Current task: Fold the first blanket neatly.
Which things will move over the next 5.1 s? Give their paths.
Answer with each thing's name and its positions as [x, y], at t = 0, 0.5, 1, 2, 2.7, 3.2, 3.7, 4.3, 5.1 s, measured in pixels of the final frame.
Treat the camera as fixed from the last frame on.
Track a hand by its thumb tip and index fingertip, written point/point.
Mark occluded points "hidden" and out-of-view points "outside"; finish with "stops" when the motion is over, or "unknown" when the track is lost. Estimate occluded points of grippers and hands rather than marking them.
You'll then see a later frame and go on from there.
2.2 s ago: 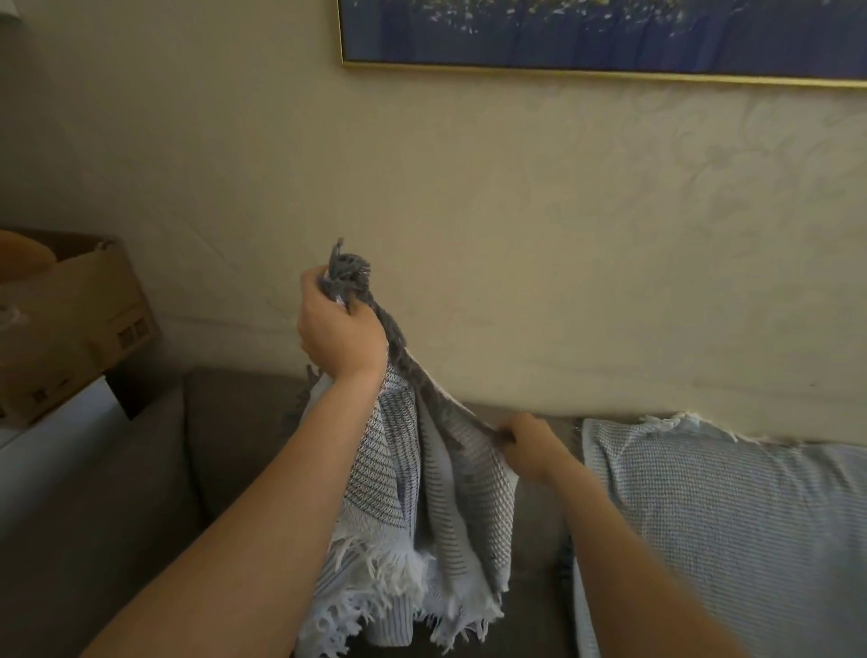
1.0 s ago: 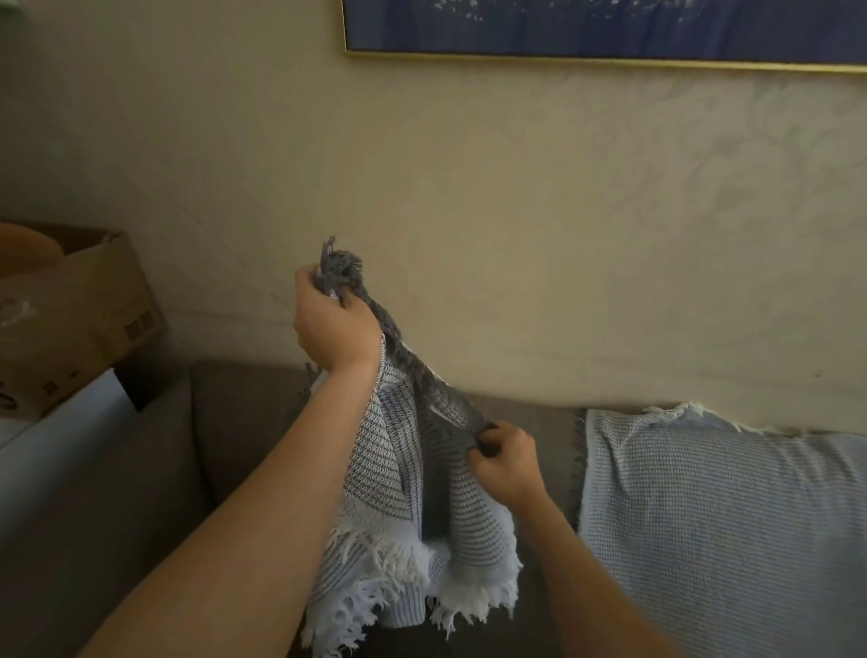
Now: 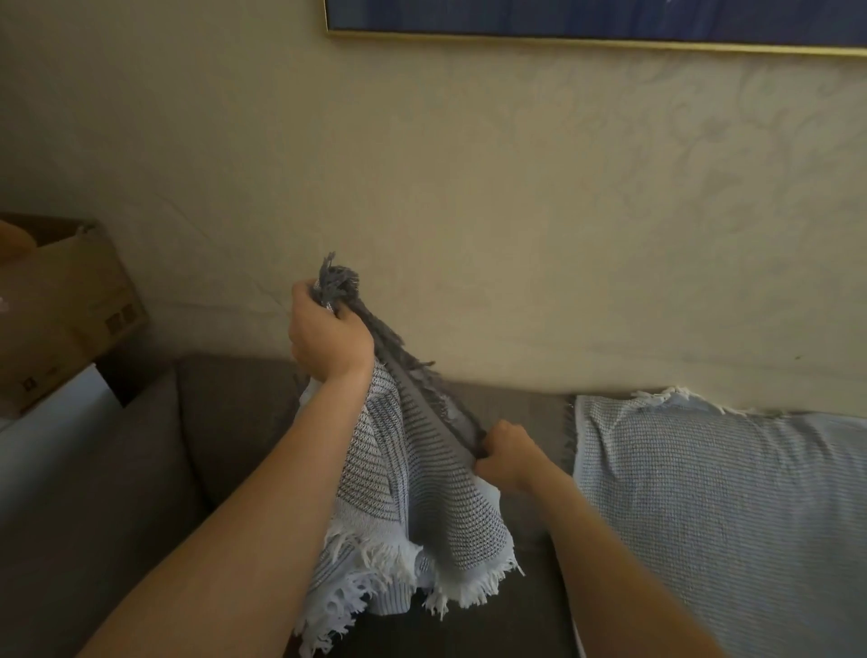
grey woven fringed blanket: [406, 468] [400, 466] [408, 477] [408, 483] [419, 491] [452, 501] [417, 495] [440, 506] [410, 481]
left hand: [327, 300]/[324, 290] [317, 306]/[314, 297] [316, 310]/[314, 311] [318, 306]/[317, 301] [326, 327]/[323, 320] [350, 405]/[349, 398] [355, 434]/[380, 443] [457, 436]/[452, 407] [377, 340]/[368, 350]
right hand: [480, 464]/[498, 464] [480, 455]/[502, 468] [495, 451]/[501, 465] [489, 464]/[504, 479] [521, 437]/[511, 437] [529, 365]/[519, 376] [558, 346]/[548, 357] [451, 354]/[452, 374] [494, 388]/[481, 374]

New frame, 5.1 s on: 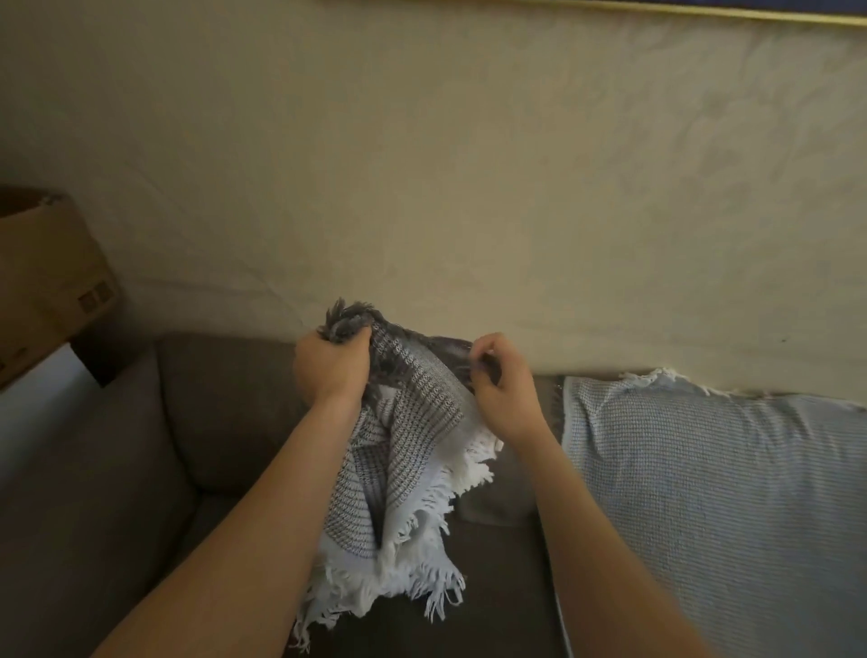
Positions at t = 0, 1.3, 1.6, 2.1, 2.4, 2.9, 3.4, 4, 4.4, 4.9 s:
grey woven fringed blanket: [396, 468] [407, 485] [417, 493] [435, 484] [434, 466] [430, 518] [436, 491] [427, 474] [416, 491] [429, 522]
left hand: [362, 323]/[352, 334] [376, 358]/[363, 365] [384, 372]/[381, 382] [396, 373]/[376, 371] [359, 333]/[348, 367] [433, 337]/[424, 383] [439, 403]/[427, 379] [389, 383]/[373, 401] [423, 379]/[423, 367] [441, 412]/[420, 405]
right hand: [483, 373]/[470, 359] [466, 420]/[504, 424] [490, 424]/[497, 428] [496, 368]/[495, 380] [534, 359]/[545, 357] [379, 458]/[412, 392] [463, 379]/[492, 394] [502, 332]/[501, 350] [495, 378]/[505, 376] [441, 415]/[459, 431]

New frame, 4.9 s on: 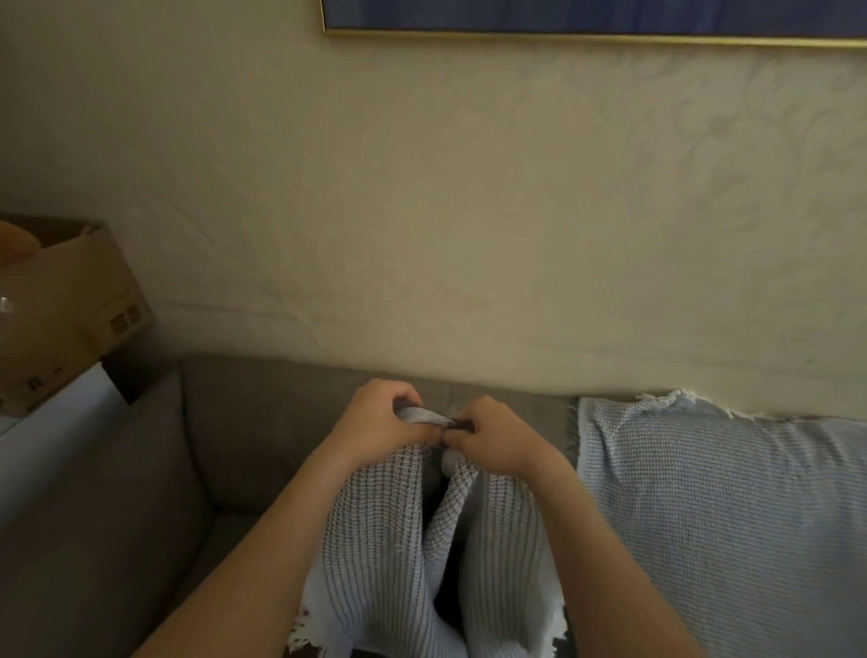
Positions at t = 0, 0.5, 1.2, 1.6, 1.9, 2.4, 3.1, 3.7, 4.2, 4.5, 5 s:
grey woven fringed blanket: [433, 543] [444, 531] [445, 514] [447, 523] [430, 537] [432, 535] [425, 515] [419, 526] [419, 533] stops
left hand: [446, 432]/[426, 424] [422, 434]/[389, 438] [390, 377]/[395, 390] [332, 378]/[347, 388] [417, 409]/[413, 379] [415, 414]/[425, 412] [395, 396]/[402, 385] [418, 401]/[425, 407] [420, 392]/[427, 411] [426, 389]/[430, 399] [432, 387]/[444, 402]
right hand: [447, 435]/[465, 451] [483, 397]/[489, 403] [499, 393]/[504, 408] [542, 395]/[542, 380] [443, 418]/[442, 399] [437, 421]/[448, 403] [434, 386]/[451, 409] [432, 381]/[429, 401] [433, 402]/[431, 412] [438, 390]/[440, 404] [445, 392]/[435, 379]

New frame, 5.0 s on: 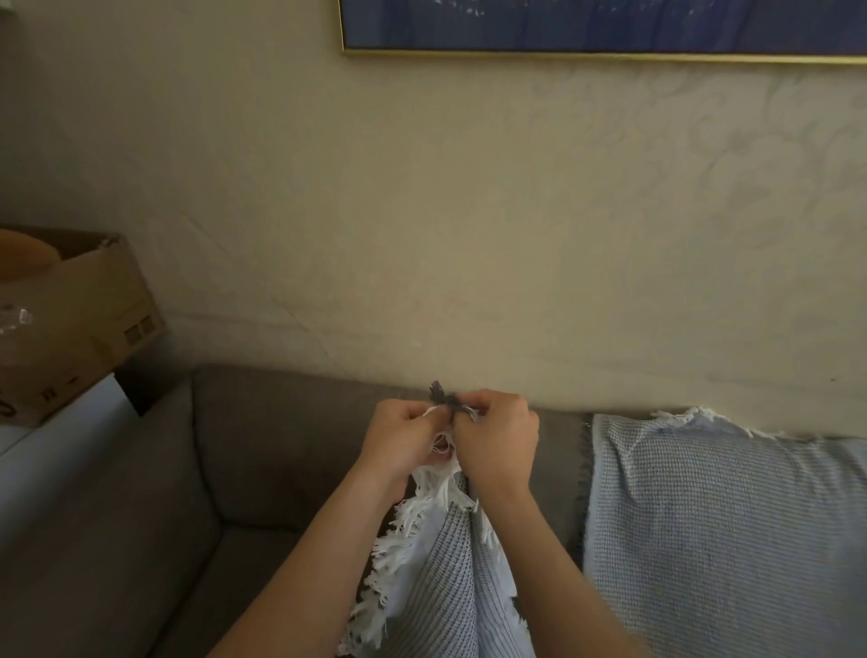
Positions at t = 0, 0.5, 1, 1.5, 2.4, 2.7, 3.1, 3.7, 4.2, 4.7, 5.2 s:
grey woven fringed blanket: [440, 563] [445, 559] [445, 560] [452, 565] [473, 517] [469, 489] [428, 461] [432, 484] [474, 490] [438, 474] [419, 492]
left hand: [451, 406]/[462, 421] [452, 407]/[455, 425] [432, 418]/[451, 422] [440, 442]/[475, 427] [482, 415]/[479, 399] [457, 440]/[445, 442] [389, 328]/[392, 343] [431, 389]/[399, 388] [389, 440]/[377, 451] [369, 349]/[364, 337] [341, 347]/[350, 318]
right hand: [463, 412]/[453, 398] [471, 410]/[448, 406] [441, 438]/[436, 417] [475, 434]/[448, 423] [507, 360]/[524, 345] [510, 334]/[540, 319] [555, 342]/[562, 307] [479, 369]/[497, 373] [552, 374]/[554, 345] [499, 442]/[534, 434] [489, 425]/[486, 429]

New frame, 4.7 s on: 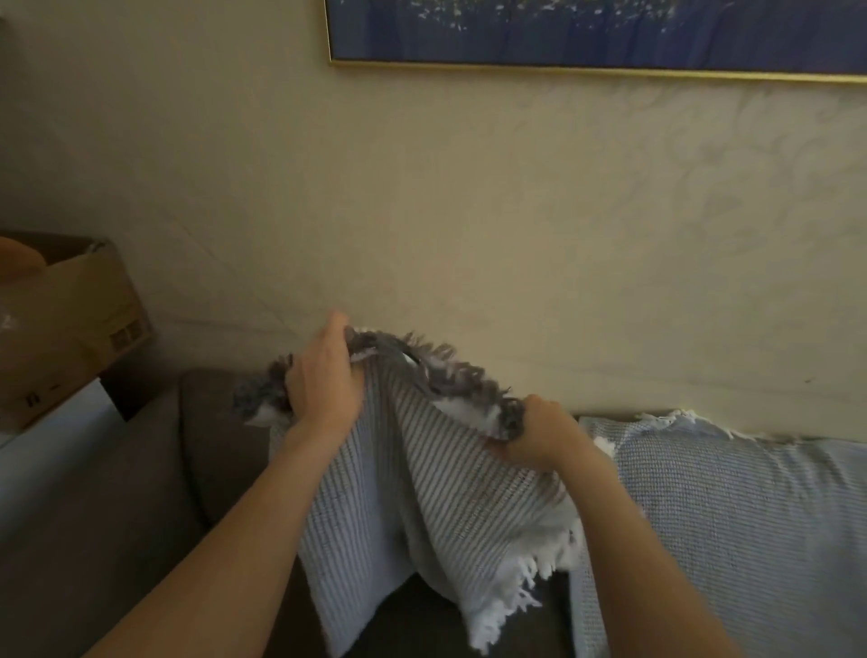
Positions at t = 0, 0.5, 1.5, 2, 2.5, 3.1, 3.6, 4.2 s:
grey woven fringed blanket: [420, 475] [400, 492] [410, 490] [415, 512] [433, 499] [402, 479] [419, 488] [447, 516]
left hand: [352, 352]/[348, 341] [325, 351]/[333, 323] [360, 387]/[330, 399] [373, 429]/[365, 443] [423, 422]/[417, 414] [347, 343]/[353, 355] [361, 392]/[366, 371] [465, 377]/[464, 381]
right hand: [479, 443]/[513, 435] [469, 426]/[467, 430] [485, 410]/[505, 392] [476, 383]/[485, 388] [495, 351]/[503, 361] [480, 457]/[514, 459] [461, 378]/[454, 376] [454, 373]/[467, 362]

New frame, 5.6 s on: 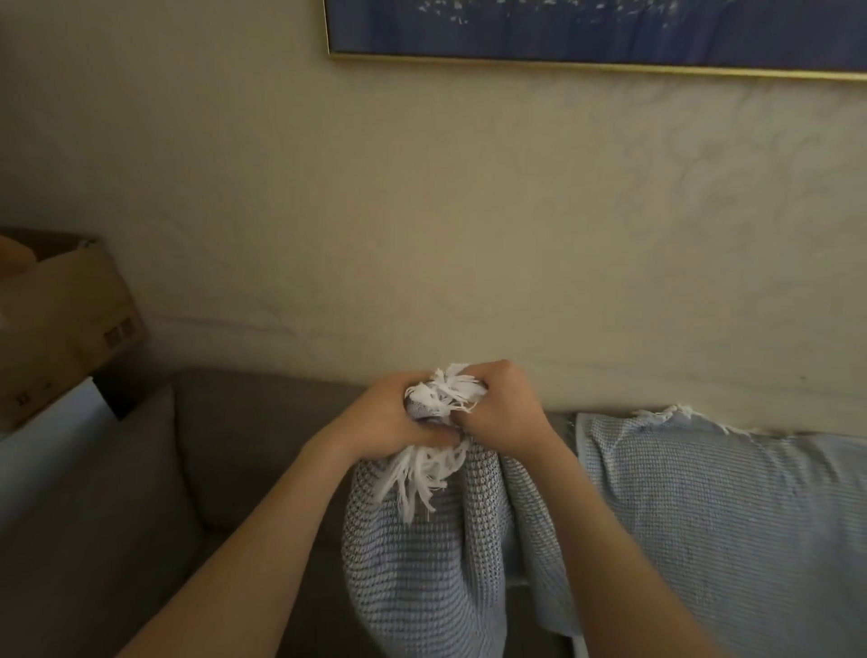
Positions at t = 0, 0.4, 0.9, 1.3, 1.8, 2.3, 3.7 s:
grey woven fringed blanket: [440, 529] [423, 525] [397, 480] [411, 470] [432, 496] [440, 506] [437, 503]
left hand: [461, 443]/[463, 395] [445, 401]/[449, 389] [373, 328]/[368, 335] [358, 322]/[354, 329] [354, 382]/[350, 389] [323, 399]/[318, 420] [422, 385]/[438, 384]
right hand: [451, 404]/[465, 413] [438, 446]/[455, 439] [457, 498]/[474, 488] [494, 491]/[494, 493] [471, 387]/[473, 397] [518, 384]/[519, 389] [424, 402]/[446, 356]

